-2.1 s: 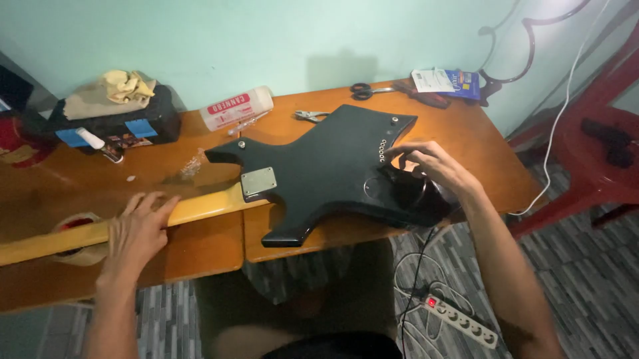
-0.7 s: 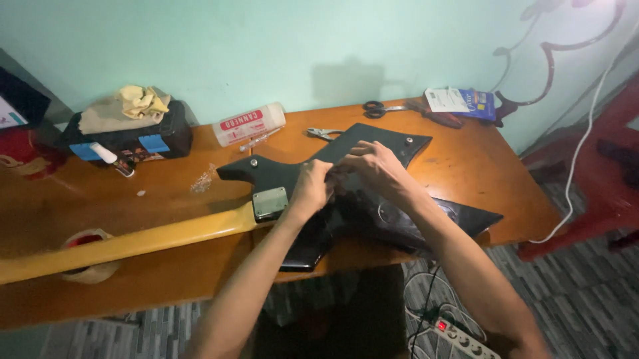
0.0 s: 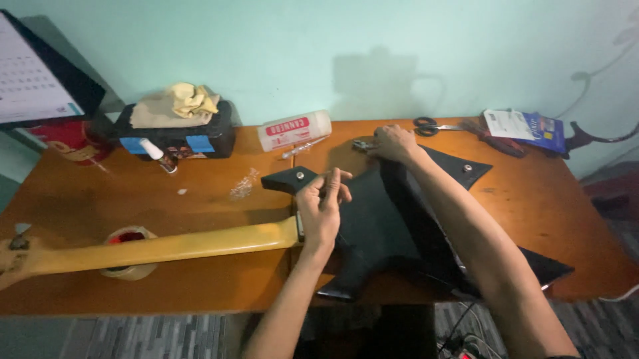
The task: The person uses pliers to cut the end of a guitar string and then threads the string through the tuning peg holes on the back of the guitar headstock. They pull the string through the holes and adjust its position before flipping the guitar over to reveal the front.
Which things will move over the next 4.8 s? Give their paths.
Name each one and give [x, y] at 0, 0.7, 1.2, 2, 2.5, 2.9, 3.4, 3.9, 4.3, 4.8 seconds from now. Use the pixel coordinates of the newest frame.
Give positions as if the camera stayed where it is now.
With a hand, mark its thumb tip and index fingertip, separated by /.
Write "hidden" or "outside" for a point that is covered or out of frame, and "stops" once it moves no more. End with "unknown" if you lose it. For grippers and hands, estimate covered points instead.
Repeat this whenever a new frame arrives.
silver pliers with dark handles: [365, 146] [418, 107] [488, 204] [516, 227] [519, 228] [524, 233] [526, 237] [520, 234] [524, 236] [517, 234]
left hand: [338, 168]/[353, 179] [377, 186]/[384, 184] [447, 212]/[446, 206] [449, 230]/[455, 231] [446, 231]/[457, 236] [447, 230]/[461, 241] [440, 230]/[455, 240] stops
right hand: [370, 151]/[378, 137] [405, 122]/[397, 109] [449, 199]/[448, 198] [459, 209]/[447, 213] [460, 209]/[448, 213] [464, 202]/[452, 209] [470, 200]/[451, 210] [466, 201]/[450, 210] [470, 200]/[450, 209] [465, 203]/[449, 215]

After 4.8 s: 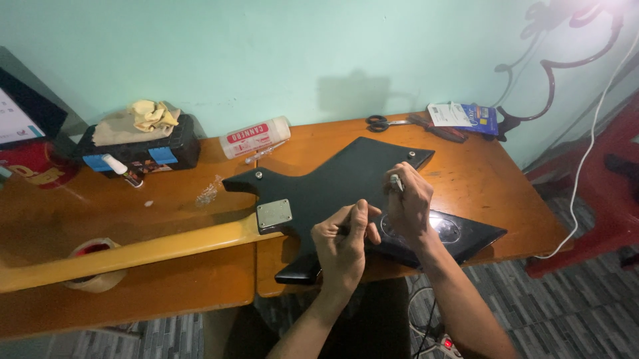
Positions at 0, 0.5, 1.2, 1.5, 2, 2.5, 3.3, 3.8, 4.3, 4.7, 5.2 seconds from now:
silver pliers with dark handles: [397, 183] [393, 187] [394, 193] [393, 196] [392, 197] [393, 200] [399, 203] [401, 204] [406, 208] [411, 212] [410, 206]
thin metal guitar string: hidden hidden hidden hidden hidden hidden [383, 209] [383, 209] [390, 215] [396, 219] [390, 213]
left hand: [364, 202]/[382, 212] [376, 186]/[380, 175] [380, 195]/[387, 187] [375, 198]/[385, 187] [375, 199]/[383, 191] [384, 205]/[383, 204] [380, 209]/[381, 213] [378, 207]/[379, 214] [382, 212]/[383, 218] [385, 227]/[388, 230] [380, 219]/[381, 222]
right hand: [393, 178]/[382, 190] [391, 182]/[384, 196] [380, 188]/[387, 204] [378, 191]/[385, 208] [383, 187]/[387, 206] [387, 192]/[383, 200] [389, 195]/[383, 205] [392, 200]/[384, 207] [400, 200]/[392, 211] [406, 200]/[398, 210] [402, 208]/[388, 210]

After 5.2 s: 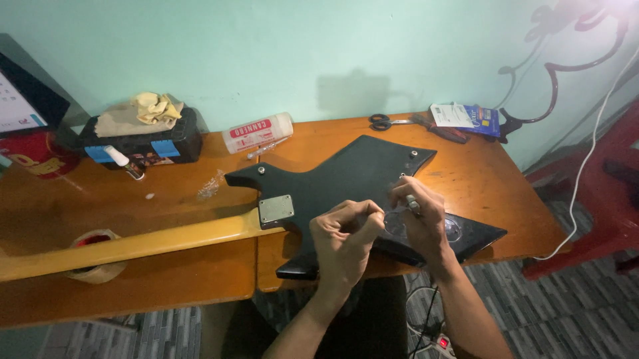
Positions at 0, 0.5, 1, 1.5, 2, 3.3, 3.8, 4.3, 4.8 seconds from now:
silver pliers with dark handles: [413, 204] [397, 211] [403, 212] [408, 216] [410, 218] [403, 218] [418, 211] [396, 223] [394, 223]
thin metal guitar string: [394, 210] [386, 214] [390, 215] [396, 220] [401, 220] [395, 217] [394, 212] [373, 222] [376, 224]
left hand: [385, 216]/[385, 219] [385, 217]/[385, 218] [388, 217]/[389, 219] [389, 227]/[393, 236] [394, 226]/[404, 222] [391, 222]/[395, 215] [371, 226]/[379, 220] [379, 248]/[368, 226] [380, 250]/[369, 230]
right hand: [406, 206]/[392, 208] [386, 203]/[379, 213] [391, 211]/[386, 218] [404, 200]/[395, 219] [395, 213]/[394, 219] [398, 205]/[389, 219] [420, 209]/[408, 210] [388, 234]/[383, 238] [381, 232]/[380, 238]

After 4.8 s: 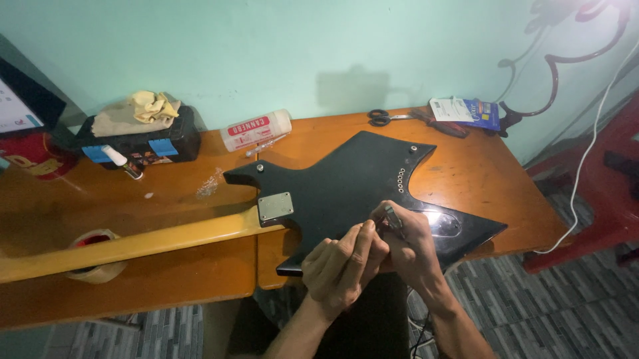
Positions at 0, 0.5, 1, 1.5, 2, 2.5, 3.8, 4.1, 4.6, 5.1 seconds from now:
silver pliers with dark handles: [394, 220] [396, 222] [395, 218] [399, 223] [397, 230] [401, 232] [412, 238] [444, 234] [445, 231] [440, 229]
thin metal guitar string: [376, 221] [375, 223] [374, 224] [372, 225] [382, 235] [386, 239] [398, 247] [398, 241] stops
left hand: [381, 248]/[370, 227] [383, 241]/[371, 228] [371, 231]/[363, 223] [358, 227]/[365, 228] [369, 236]/[374, 235] [374, 241]/[380, 243] [384, 249]/[389, 252] [379, 246]/[385, 245] [377, 242]/[388, 243] [380, 246]/[386, 249]
right hand: [382, 229]/[381, 236] [386, 239]/[390, 250] [390, 239]/[377, 239] [395, 223]/[382, 225] [375, 219]/[379, 230] [381, 214]/[386, 228] [400, 213]/[393, 227] [400, 228]/[397, 235] [400, 221]/[409, 235] [396, 219]/[404, 230]

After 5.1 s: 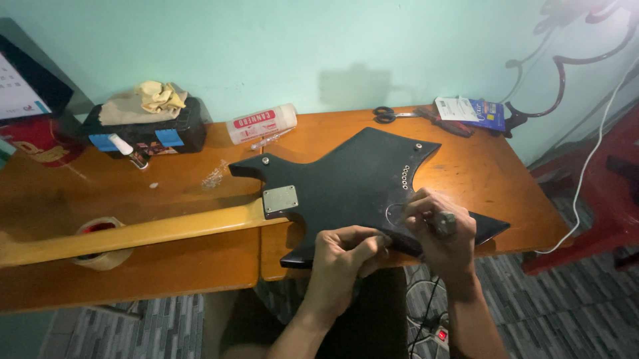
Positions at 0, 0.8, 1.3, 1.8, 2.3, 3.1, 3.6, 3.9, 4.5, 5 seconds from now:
silver pliers with dark handles: [444, 223] [395, 236] [384, 244] [386, 237] [386, 236] [388, 232] [388, 240] stops
thin metal guitar string: [397, 234] [368, 210] [366, 221] [370, 221] [370, 220] [375, 221] [378, 222] [379, 223] [372, 237] [371, 232]
left hand: [384, 239]/[391, 242] [353, 219]/[359, 213] [367, 231]/[363, 223] [368, 225]/[366, 220] [374, 233]/[365, 218] [369, 227]/[369, 223] [369, 241]/[370, 226] [373, 237]/[368, 226] [372, 238]/[378, 240] [366, 238]/[370, 234]
right hand: [401, 213]/[409, 224] [391, 266]/[388, 267] [390, 276]/[382, 277] [394, 270]/[392, 281] [398, 270]/[394, 280] [400, 259]/[400, 265] [398, 267]/[403, 278] [401, 267]/[403, 278] [401, 237]/[396, 250] [391, 258]/[377, 256]

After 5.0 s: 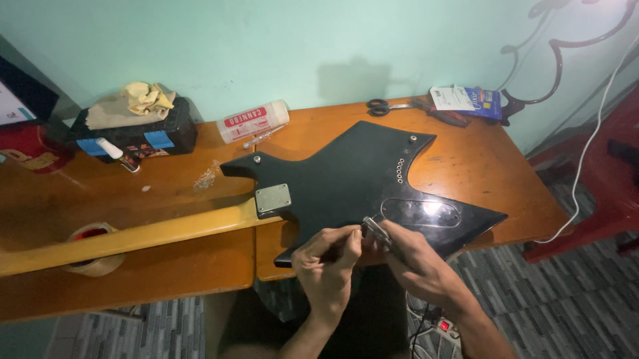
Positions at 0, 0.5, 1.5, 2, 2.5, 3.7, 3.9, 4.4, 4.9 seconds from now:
silver pliers with dark handles: [379, 234] [386, 247] [387, 248] [389, 250] [389, 246] [389, 251] [390, 251] [389, 255] [392, 257]
thin metal guitar string: [363, 228] [373, 223] [372, 232] [371, 239] [370, 239] [368, 250] [370, 252] [370, 256] [374, 262]
left hand: [358, 234]/[362, 230] [371, 252]/[363, 233] [370, 250]/[365, 242] [377, 263]/[368, 244] [368, 248]/[365, 242] [358, 253]/[362, 251] [363, 256]/[363, 253] [365, 259]/[369, 262] [368, 267]/[372, 267]
right hand: [385, 253]/[371, 252] [387, 273]/[380, 276] [401, 282]/[393, 279] [382, 261]/[394, 274] [387, 256]/[396, 266] [402, 236]/[412, 242] [396, 236]/[412, 241] [423, 234]/[411, 243] [403, 225]/[404, 242]

